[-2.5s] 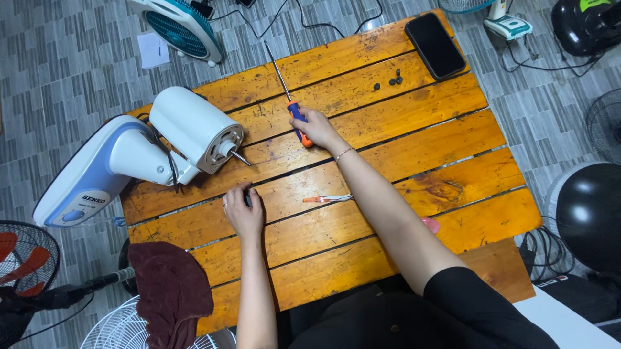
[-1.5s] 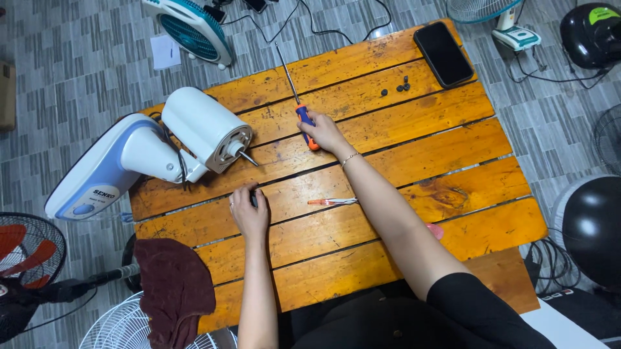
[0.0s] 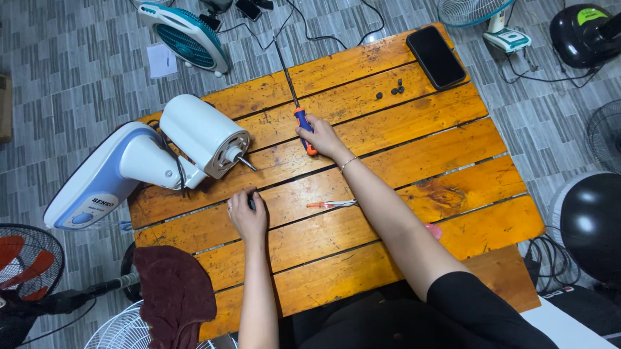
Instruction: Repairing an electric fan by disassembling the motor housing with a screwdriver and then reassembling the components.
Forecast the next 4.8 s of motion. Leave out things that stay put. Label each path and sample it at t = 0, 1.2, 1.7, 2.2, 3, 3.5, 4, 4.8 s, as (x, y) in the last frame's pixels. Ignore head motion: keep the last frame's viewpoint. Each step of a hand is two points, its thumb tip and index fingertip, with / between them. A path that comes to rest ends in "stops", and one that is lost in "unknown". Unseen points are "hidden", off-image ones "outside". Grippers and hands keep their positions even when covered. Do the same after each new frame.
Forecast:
blue and orange screwdriver: (299, 111) (295, 233) (287, 233) (289, 230) (486, 98) (326, 247) (303, 242) (298, 252)
round black blade cap: (251, 201) (249, 203) (261, 215) (259, 221) (262, 218) (256, 211) (254, 241) (265, 188)
left hand: (257, 195)/(255, 190) (241, 195)/(237, 190) (269, 217)/(255, 206) (247, 218)/(255, 213) (250, 216)/(252, 211) (254, 213)/(244, 205) (240, 233)/(249, 243) (253, 195)/(256, 188)
right hand: (295, 133)/(299, 130) (297, 268)/(299, 242) (292, 268)/(298, 247) (296, 265)/(299, 244) (490, 152)/(463, 124) (336, 285)/(334, 249) (308, 274)/(316, 253) (311, 270)/(319, 263)

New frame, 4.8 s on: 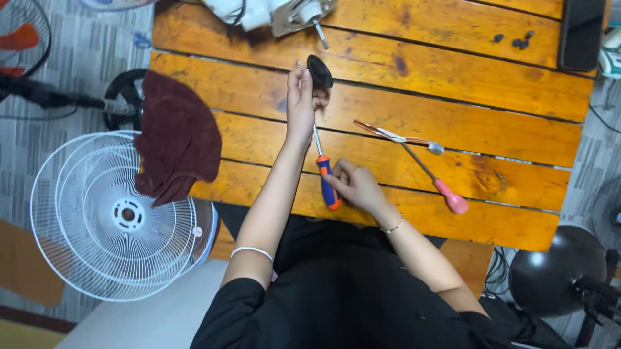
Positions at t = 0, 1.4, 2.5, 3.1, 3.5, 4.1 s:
blue and orange screwdriver: (322, 160) (330, 158) (326, 161) (331, 160) (339, 168) (380, 180)
round black blade cap: (319, 73) (321, 46) (351, 47) (363, 30) (360, 36) (360, 36)
left hand: (306, 74)/(310, 67) (315, 46)/(317, 51) (364, 56)/(339, 30) (360, 58)/(347, 22) (355, 60)/(344, 27) (386, 194)/(389, 170)
right hand: (327, 183)/(337, 180) (335, 176)/(343, 174) (330, 183)/(337, 179) (330, 204)/(341, 170) (353, 207)/(358, 184) (390, 187)/(389, 176)

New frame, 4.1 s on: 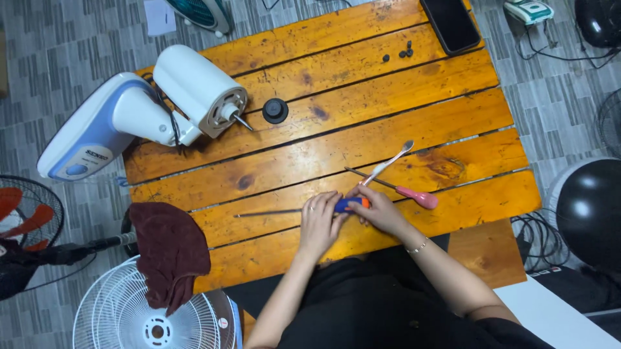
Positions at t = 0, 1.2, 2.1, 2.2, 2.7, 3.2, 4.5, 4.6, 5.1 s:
blue and orange screwdriver: (340, 206) (540, 219) (291, 201) (288, 203) (287, 203) (286, 204) (289, 208) (290, 207) (294, 203)
black plastic ring nut: hidden hidden (180, 277) (180, 277) (180, 277) hidden (205, 153) (211, 141) (211, 141)
left hand: (349, 216)/(342, 195) (283, 209)/(287, 201) outside outside outside (187, 292)/(160, 288) (215, 162)/(189, 152) (223, 166)/(187, 154) (176, 301)/(157, 326)
right hand: (351, 209)/(348, 200) (598, 176)/(573, 171) (319, 220)/(321, 196) (316, 221)/(314, 197) (308, 221)/(305, 203) (311, 218)/(307, 201) (311, 219)/(309, 204) (313, 218)/(310, 202) (316, 217)/(315, 201)

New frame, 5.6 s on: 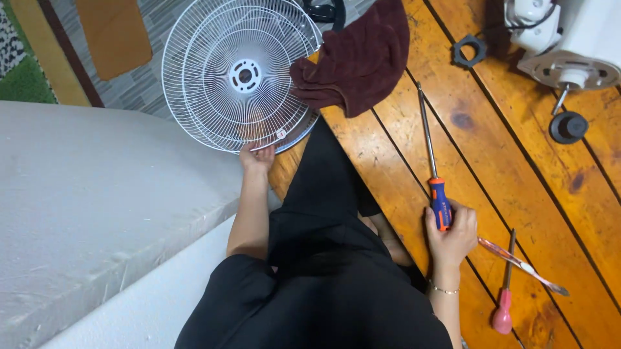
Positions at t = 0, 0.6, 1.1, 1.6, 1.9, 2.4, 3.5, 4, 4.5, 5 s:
blue and orange screwdriver: (435, 179) (460, 196) (524, 230) outside outside outside outside stops
white wire rear fan grille: (244, 76) (156, 3) outside (455, 151) (442, 154) (437, 154) (443, 180) (448, 183) (440, 196) (438, 200)
orange and white toothbrush: (524, 266) (524, 266) (524, 266) (524, 266) (524, 266) (524, 266) (587, 289) (618, 288) hidden hidden
left hand: (249, 139)/(253, 137) (215, 119)/(182, 101) (275, 139)/(270, 93) (354, 164)/(375, 133) (352, 163)/(371, 139) (348, 158)/(369, 140) (356, 167)/(379, 149) (357, 171)/(378, 154) (352, 178)/(371, 163) (351, 180)/(369, 165)
right hand: (427, 207)/(448, 202) (436, 211)/(456, 205) (447, 236)/(462, 232) outside outside (571, 333)/outside (593, 318)/(601, 330) outside outside outside

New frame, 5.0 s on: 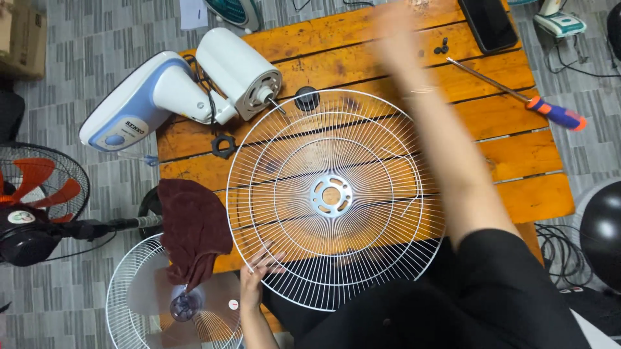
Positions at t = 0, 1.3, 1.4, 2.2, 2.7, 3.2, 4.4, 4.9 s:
white wire rear fan grille: (331, 196) (329, 182) (328, 182) (333, 188) (327, 193) (330, 185) (243, 119) (225, 87)
white and blue fan body with motor: (179, 96) (179, 96) (179, 96) (179, 96) (179, 96) (175, 98) outside outside
left hand: (266, 268)/(267, 244) (266, 271)/(265, 250) (255, 268)/(254, 246) (235, 231)/(231, 219) (217, 221)/(213, 208) (168, 110)/(186, 105) outside outside
right hand: (385, 24)/(382, 19) (464, 115)/(473, 107) (465, 116)/(473, 107) (433, 119)/(438, 105) (437, 152)/(440, 137) (451, 182)/(449, 167) (339, 150)/(337, 139) (281, 119)/(295, 108)

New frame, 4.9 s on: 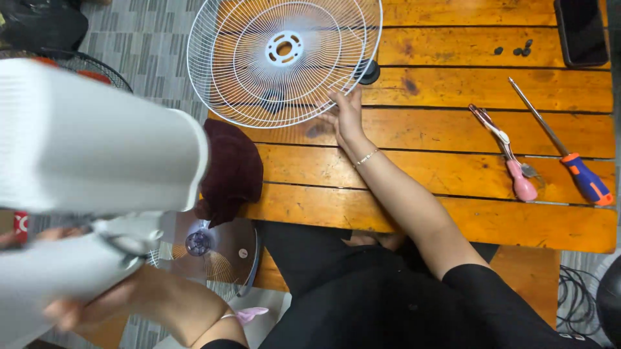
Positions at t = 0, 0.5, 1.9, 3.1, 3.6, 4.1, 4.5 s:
blue and orange screwdriver: (567, 156) (567, 156) (567, 156) (567, 156) (567, 156) (542, 148) (547, 160)
white and blue fan body with motor: (82, 252) (144, 215) (436, 157) (442, 160) (453, 163) (442, 160) (445, 171)
left hand: (57, 331)/(47, 238) (170, 237)/(150, 182) (393, 150)/(394, 121) (407, 159)/(407, 131) (414, 159)/(412, 131) (396, 158)/(389, 132) (413, 165)/(406, 135)
right hand: (332, 93)/(348, 84) (344, 112)/(358, 89) (442, 193)/(453, 135) (435, 176)/(463, 149) (454, 164)/(466, 154) (551, 182)/(574, 173) (540, 190)/(552, 189)

